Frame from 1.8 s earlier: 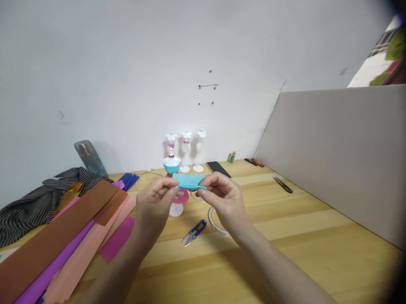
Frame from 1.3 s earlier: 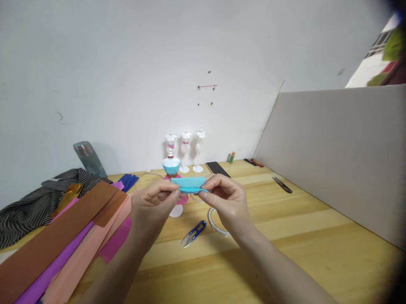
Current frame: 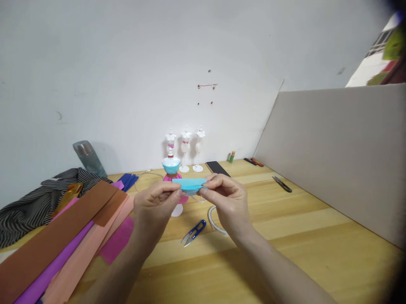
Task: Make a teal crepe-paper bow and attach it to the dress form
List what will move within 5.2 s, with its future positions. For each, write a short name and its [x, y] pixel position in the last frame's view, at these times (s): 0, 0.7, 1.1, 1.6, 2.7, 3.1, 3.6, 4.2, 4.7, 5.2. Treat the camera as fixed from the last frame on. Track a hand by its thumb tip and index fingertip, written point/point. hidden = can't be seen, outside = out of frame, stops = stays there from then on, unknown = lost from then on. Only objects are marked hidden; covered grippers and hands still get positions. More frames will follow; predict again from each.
left hand: [180, 191]/[182, 189] [175, 188]/[183, 183] [174, 186]/[180, 186] [179, 191]/[178, 189] [179, 190]/[181, 189] [176, 187]/[180, 182] stops
right hand: [200, 190]/[206, 192] [199, 186]/[193, 180] [197, 186]/[196, 184] [197, 189]/[202, 189] [198, 188]/[201, 190] [198, 186]/[194, 180] [199, 184]/[195, 183] [199, 188]/[200, 188] [199, 189]/[202, 191] [199, 187]/[195, 182]

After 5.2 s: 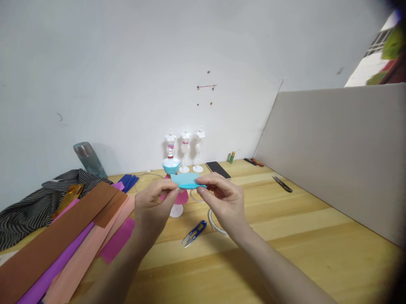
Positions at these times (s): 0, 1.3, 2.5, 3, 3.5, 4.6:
right hand: [200, 187]/[195, 182] [199, 190]/[201, 191] [199, 187]/[194, 185] [199, 189]/[199, 189] [199, 187]/[196, 176] [201, 187]/[191, 181]

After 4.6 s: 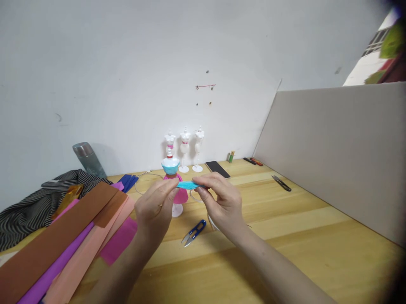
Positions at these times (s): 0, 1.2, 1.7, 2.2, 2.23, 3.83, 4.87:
teal crepe paper piece: [187, 186] [184, 191] [188, 197] [189, 198] [190, 198] [180, 215] [168, 245]
left hand: [175, 188]/[182, 182] [176, 194]/[183, 187] [187, 199]/[187, 196] [187, 197]/[177, 212] [187, 197]/[177, 213] [173, 200]/[179, 206] [172, 232]/[172, 251]
right hand: [199, 186]/[190, 180] [196, 193]/[194, 196] [194, 197]/[191, 201] [194, 197]/[193, 200] [193, 197]/[193, 201] [191, 211]/[197, 213] [175, 241]/[177, 235]

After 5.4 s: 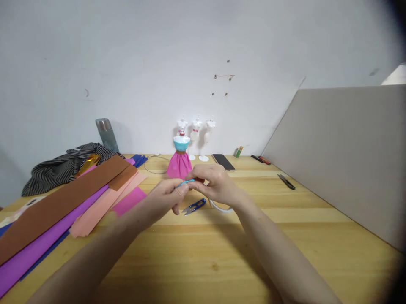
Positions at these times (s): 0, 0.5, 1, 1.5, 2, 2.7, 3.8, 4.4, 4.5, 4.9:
teal crepe paper piece: [187, 182] [179, 184] [184, 177] [178, 170] [186, 178] [178, 171] [189, 182] [189, 184] [188, 180] [191, 185]
blue-handled thread snips: [195, 206] [195, 206] [195, 206] [191, 208] [188, 210] [214, 168] [198, 176] [206, 180] [208, 176] [203, 183]
left hand: [190, 187]/[186, 200] [185, 184]/[185, 191] [181, 180]/[177, 194] [178, 172]/[180, 183] [185, 181]/[182, 191] [173, 174]/[172, 185] [185, 186]/[181, 192] [185, 185]/[182, 194] [184, 184]/[180, 194] [187, 186]/[182, 199]
right hand: [186, 182]/[190, 187] [183, 180]/[188, 184] [195, 168]/[195, 173] [200, 209]/[196, 212] [193, 211]/[190, 215] [209, 157]/[197, 160] [190, 181]/[191, 180] [191, 183]/[193, 186] [192, 183]/[190, 177] [189, 188]/[197, 192]

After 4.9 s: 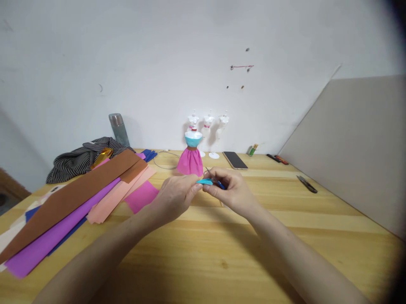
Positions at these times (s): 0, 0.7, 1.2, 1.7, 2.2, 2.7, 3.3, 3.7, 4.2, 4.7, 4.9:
teal crepe paper piece: [204, 182] [196, 183] [198, 182] [197, 174] [197, 175] [201, 179] [198, 179] stops
blue-handled thread snips: [216, 180] [217, 183] [215, 185] [219, 182] [216, 182] [212, 184] [203, 183] stops
left hand: [199, 183]/[193, 195] [195, 184]/[202, 171] [198, 186]/[208, 180] [201, 176]/[200, 175] [201, 178]/[201, 176] [204, 186]/[204, 184] [201, 184]/[201, 186] stops
right hand: [201, 184]/[209, 188] [206, 184]/[209, 191] [202, 186]/[203, 188] [208, 186]/[204, 189] [208, 183]/[208, 193] [205, 186]/[209, 196] [203, 183]/[205, 196] [202, 182]/[203, 196] [202, 183]/[202, 196] [203, 184]/[202, 198] [203, 184]/[206, 198]

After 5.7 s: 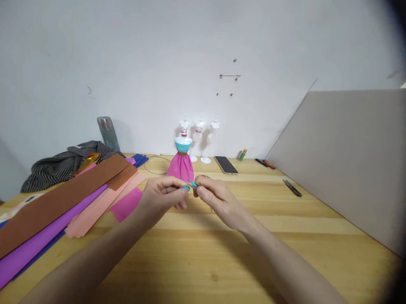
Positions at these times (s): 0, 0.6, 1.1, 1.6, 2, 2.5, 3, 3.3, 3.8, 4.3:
teal crepe paper piece: [188, 187] [188, 188] [187, 188] [184, 187] [185, 189] [187, 191] [188, 174] [185, 176] [178, 178] [182, 182]
blue-handled thread snips: [196, 187] [193, 191] [192, 191] [208, 189] [209, 189] [209, 191] [220, 186] [211, 206] [191, 219] [202, 210]
left hand: [189, 191]/[190, 193] [190, 192]/[191, 193] [189, 194]/[190, 197] [187, 191]/[190, 187] [185, 192]/[190, 164] [189, 195]/[193, 172] [183, 184]/[184, 181] [188, 178]/[193, 193] [192, 185]/[191, 191] [187, 188]/[187, 194]
right hand: [195, 186]/[199, 201] [192, 191]/[192, 203] [191, 189]/[198, 205] [191, 192]/[189, 186] [192, 193]/[187, 186] [193, 192]/[200, 200] [204, 182]/[203, 186] [201, 194]/[192, 192] [191, 201]/[182, 202] [191, 202]/[186, 193]

